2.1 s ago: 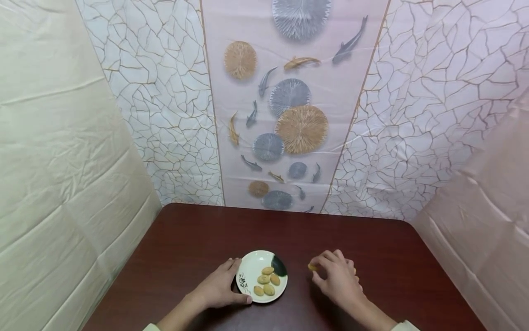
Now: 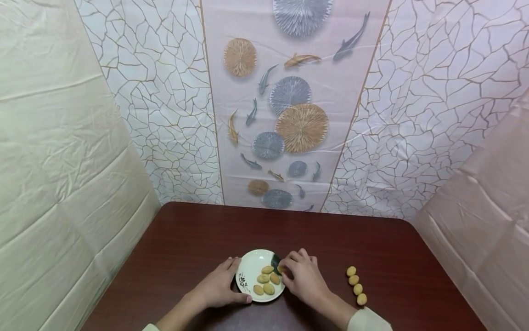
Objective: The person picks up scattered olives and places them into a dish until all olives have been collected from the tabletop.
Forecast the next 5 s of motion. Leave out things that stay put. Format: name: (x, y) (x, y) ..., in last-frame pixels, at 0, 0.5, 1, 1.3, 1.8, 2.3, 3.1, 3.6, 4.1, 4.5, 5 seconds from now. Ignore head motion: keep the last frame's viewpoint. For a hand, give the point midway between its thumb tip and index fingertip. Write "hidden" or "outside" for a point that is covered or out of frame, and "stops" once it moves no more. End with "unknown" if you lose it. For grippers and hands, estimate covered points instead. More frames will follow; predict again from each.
right hand: (285, 270) (284, 269) (283, 271) (282, 268) (289, 267) (302, 271) (334, 270) (349, 274) stops

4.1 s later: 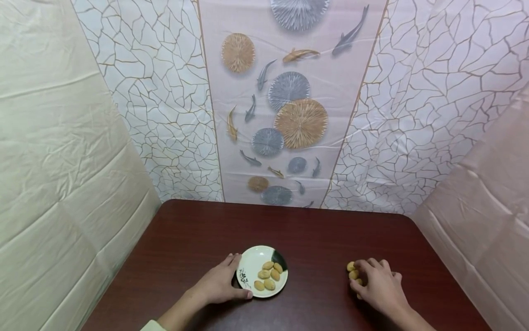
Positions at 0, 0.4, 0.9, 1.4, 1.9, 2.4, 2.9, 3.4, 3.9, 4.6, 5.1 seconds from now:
yellow olive: (354, 274) (353, 274) (351, 273) (332, 269) (304, 265) (283, 263) (267, 267) (258, 268) (255, 270) (254, 275) (254, 275)
right hand: (355, 271) (353, 273) (351, 272) (334, 269) (305, 265) (285, 264) (270, 267) (261, 268) (259, 269) (267, 268) (295, 268)

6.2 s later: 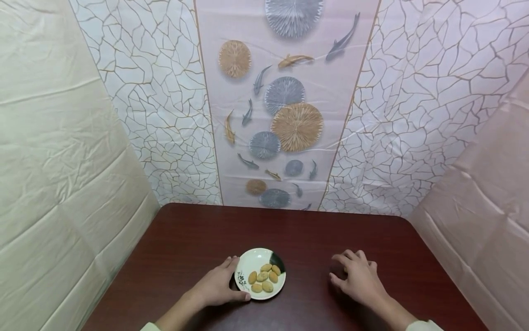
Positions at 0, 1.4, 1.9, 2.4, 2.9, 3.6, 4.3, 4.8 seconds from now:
yellow olive: hidden (351, 268) (350, 266) (334, 263) (304, 261) (275, 266) (260, 265) (256, 264)
right hand: (334, 266) (348, 267) (347, 266) (334, 264) (306, 261) (278, 267) (263, 265) (260, 263)

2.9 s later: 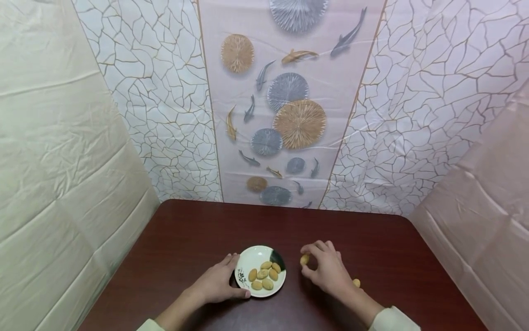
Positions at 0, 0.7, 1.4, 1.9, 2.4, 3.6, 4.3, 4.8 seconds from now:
yellow olive: (305, 259) (276, 264) (260, 263) stops
right hand: (307, 259) (278, 265) (264, 263) (260, 261) (260, 261) (290, 270) (323, 274) (343, 280)

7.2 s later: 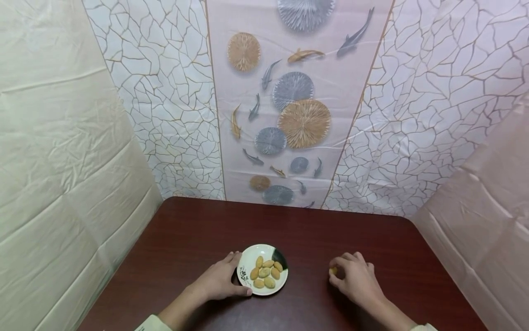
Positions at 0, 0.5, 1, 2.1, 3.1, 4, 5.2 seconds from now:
yellow olive: (333, 270) (305, 263) (286, 261) (273, 254) stops
right hand: (334, 272) (307, 263) (289, 261) (276, 252) (306, 262) (343, 284) (361, 297)

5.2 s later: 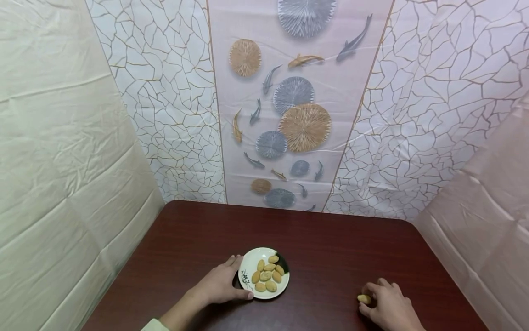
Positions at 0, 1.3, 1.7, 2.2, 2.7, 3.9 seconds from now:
yellow olive: (365, 299) (350, 291) (334, 283) (309, 272) (289, 265) (265, 255)
right hand: (363, 301) (350, 290) (336, 282) (311, 272) (291, 265) (267, 254)

